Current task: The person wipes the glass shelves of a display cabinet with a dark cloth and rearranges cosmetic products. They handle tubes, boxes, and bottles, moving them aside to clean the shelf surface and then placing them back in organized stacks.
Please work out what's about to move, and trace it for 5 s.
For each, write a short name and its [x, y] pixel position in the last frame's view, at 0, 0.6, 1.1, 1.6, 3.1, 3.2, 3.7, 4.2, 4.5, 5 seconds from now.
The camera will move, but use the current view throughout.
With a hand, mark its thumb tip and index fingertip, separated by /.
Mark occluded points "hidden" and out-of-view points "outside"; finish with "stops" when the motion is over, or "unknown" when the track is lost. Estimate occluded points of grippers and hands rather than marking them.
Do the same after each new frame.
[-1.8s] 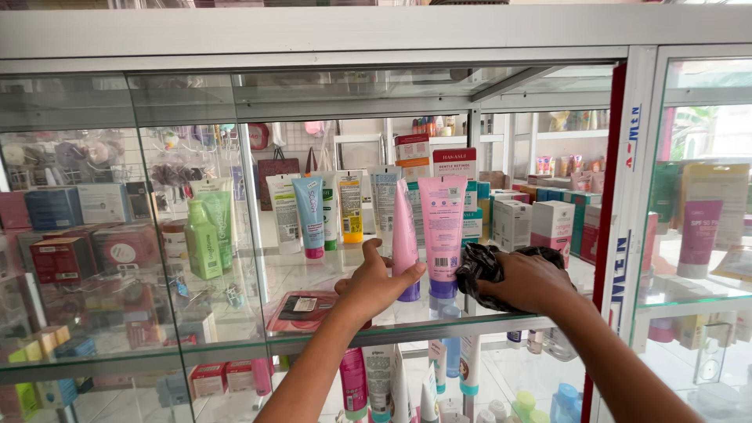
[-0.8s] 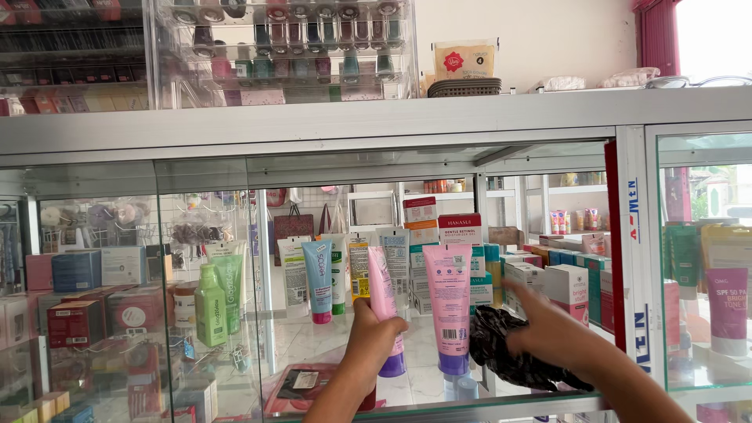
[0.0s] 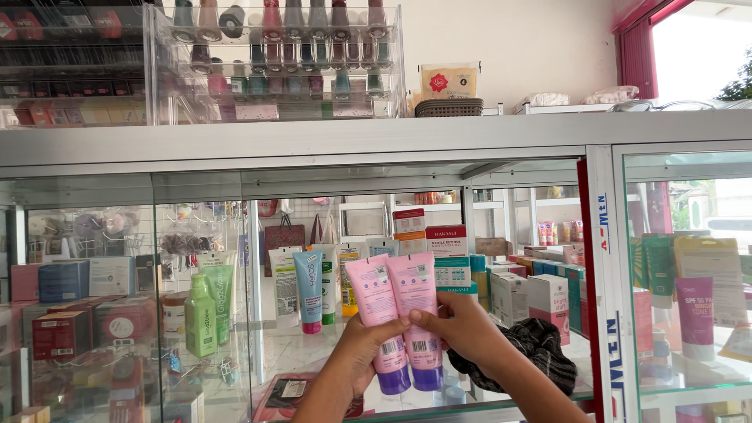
pink tube with purple cap: [378, 320] [360, 316] [368, 318] [367, 321] [363, 317] [363, 322] [372, 417] outside outside outside
pink tube with purple cap: [417, 317] [396, 309] [404, 312] [402, 317] [407, 315] [408, 321] outside outside outside outside
stack of red and teal boxes: [450, 268] [450, 268] [457, 271] [457, 271] [468, 276] [475, 289] [533, 404] outside outside outside
left hand: [406, 320]/[404, 308] [393, 310]/[387, 300] [400, 314]/[392, 302] [400, 318]/[392, 306] [401, 316]/[395, 297] [400, 326]/[396, 308] outside/[415, 396] outside outside outside
right hand: [412, 314]/[414, 316] [445, 280]/[491, 215] [449, 271]/[465, 224] [454, 294]/[465, 216] [468, 275]/[498, 231] [476, 287]/[498, 240] [558, 411]/[516, 326] outside outside outside

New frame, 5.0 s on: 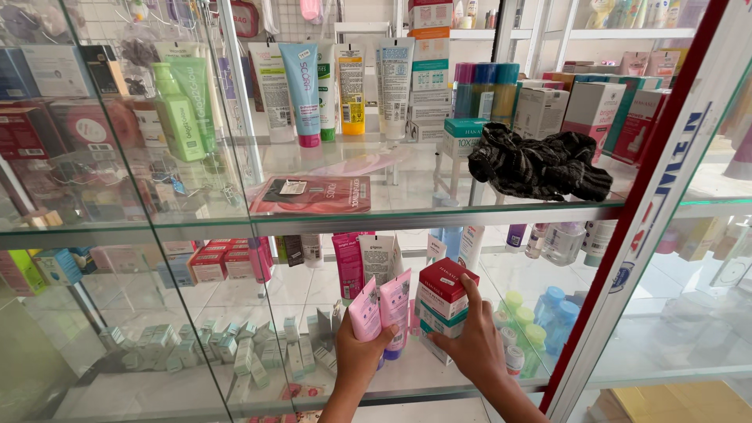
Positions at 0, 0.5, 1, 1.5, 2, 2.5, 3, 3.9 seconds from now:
stack of red and teal boxes: [445, 308] [443, 306] [446, 319] [473, 284] stops
left hand: [395, 329]/[374, 302] [399, 336]/[374, 306] [394, 338]/[350, 300] [458, 273]/[417, 227] [403, 27]/[394, 30] [382, 40]/[363, 31] [379, 31]/[362, 16] [365, 41]/[343, 13]
right hand: [433, 340]/[468, 274] [433, 346]/[468, 271] [436, 356]/[476, 277] [475, 261]/[488, 237] [505, 40]/[519, 23] [450, 54]/[468, 2] [409, 60]/outside [415, 62]/outside

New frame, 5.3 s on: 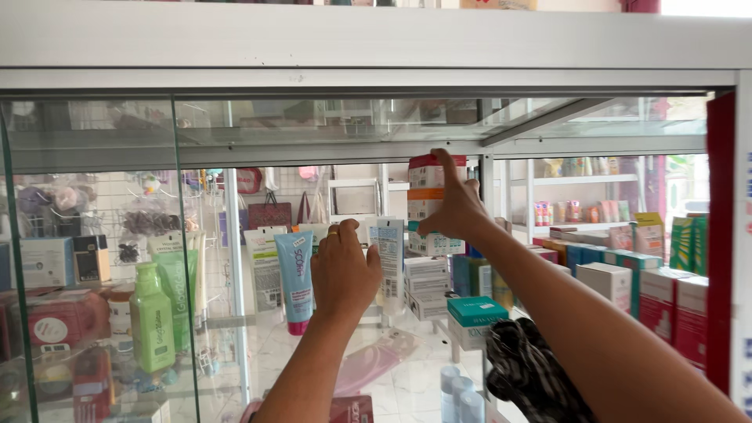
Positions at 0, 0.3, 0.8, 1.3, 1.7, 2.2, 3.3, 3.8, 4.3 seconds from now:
stack of red, orange and teal boxes: [436, 203] [490, 228] hidden hidden hidden hidden outside outside outside
left hand: [374, 247]/[355, 224] [422, 251]/[404, 235] [518, 315]/[502, 295] outside outside outside outside outside outside
right hand: [426, 236]/[435, 150] [466, 252]/[508, 154] [630, 415]/[639, 211] outside outside outside outside outside outside

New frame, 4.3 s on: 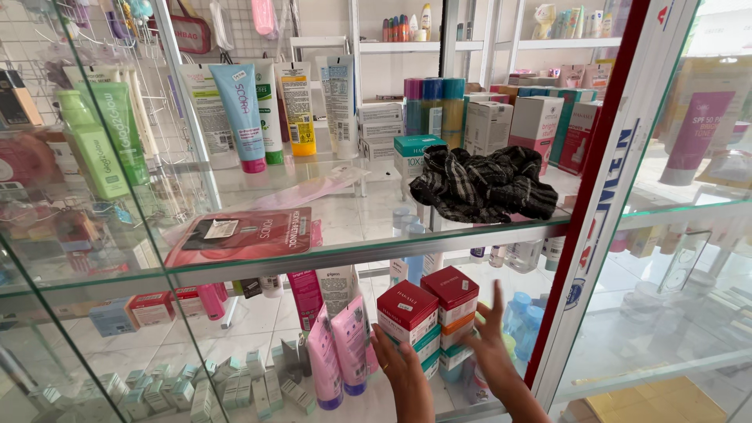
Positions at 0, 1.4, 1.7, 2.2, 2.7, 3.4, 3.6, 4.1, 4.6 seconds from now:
dark plaid cloth: [483, 183] [483, 183] [473, 180] [450, 190] stops
stack of red and teal boxes: [409, 329] [404, 313] stops
teal and white box: [417, 153] [417, 153] [417, 153] [417, 153] [417, 153] [417, 153] [417, 153] [417, 153] [406, 135]
left hand: [401, 343]/[377, 330] [395, 254]/[374, 203] [331, 102]/[322, 99] [340, 62]/[328, 61] [330, 75]/[314, 59] [335, 86]/[319, 66] [338, 87]/[322, 68] [333, 89]/[319, 74] [329, 91]/[316, 78]
right hand: [463, 329]/[495, 280] [468, 251]/[471, 243] [412, 189]/[420, 154] [412, 134]/[414, 104] [377, 158]/[347, 103] [372, 132]/[359, 97] [393, 73]/[407, 57] [391, 116]/[401, 109] [383, 140]/[380, 128]

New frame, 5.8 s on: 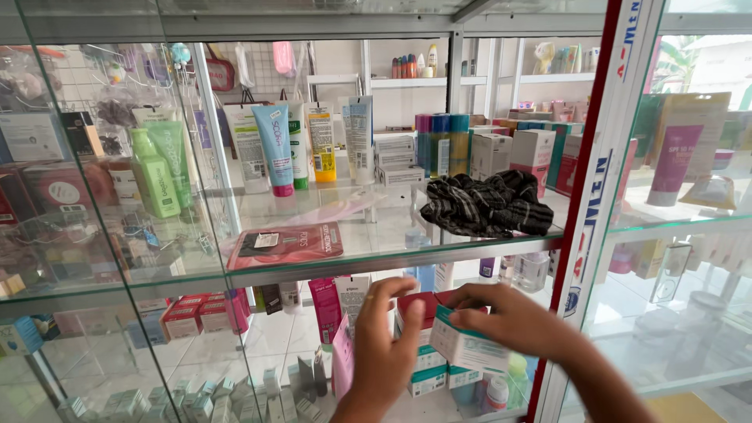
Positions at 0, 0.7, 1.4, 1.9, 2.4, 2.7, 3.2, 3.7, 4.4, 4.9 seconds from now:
dark plaid cloth: [486, 204] [486, 204] [481, 202] [652, 292] outside outside outside outside outside outside
teal and white box: [470, 341] [441, 296] stops
left hand: [418, 301]/[411, 284] [420, 313]/[419, 298] [323, 121]/[364, 122] [620, 306]/[607, 269] outside [749, 375]/outside outside outside outside outside
right hand: [452, 315]/[446, 309] [435, 311]/[440, 272] [431, 219]/[461, 171] [649, 287]/[637, 285] outside outside outside outside outside outside

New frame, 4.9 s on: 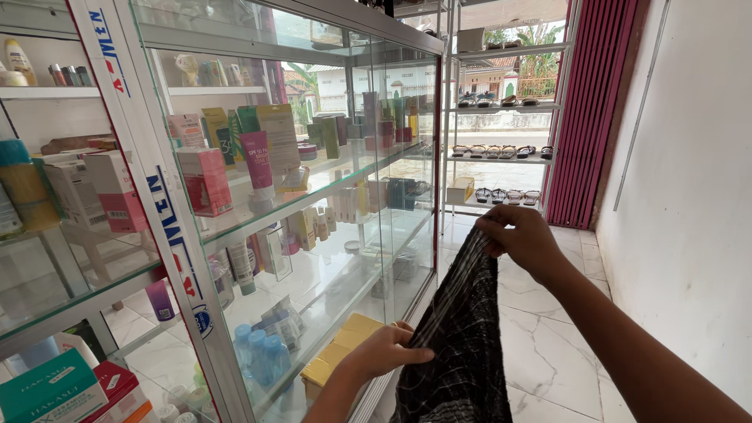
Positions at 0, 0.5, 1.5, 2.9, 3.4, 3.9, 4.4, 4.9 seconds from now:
dark plaid cloth: [458, 347] [444, 348] [479, 356] [402, 355] [398, 335] [468, 331] [455, 333] [431, 331]
left hand: [429, 356]/[418, 359] [355, 339]/[344, 330] [359, 309]/[357, 306] [387, 268]/[378, 258] [360, 255]/[363, 243] [364, 270]/[371, 271] [366, 273]/[374, 277] [414, 271]/[411, 272]
right hand: [480, 222]/[481, 226] [576, 241]/[573, 246] [557, 284]/[559, 294] [456, 405]/[425, 360] [459, 339]/[459, 327] [532, 274]/[524, 275] [540, 283]/[539, 266] [443, 281]/[444, 280]

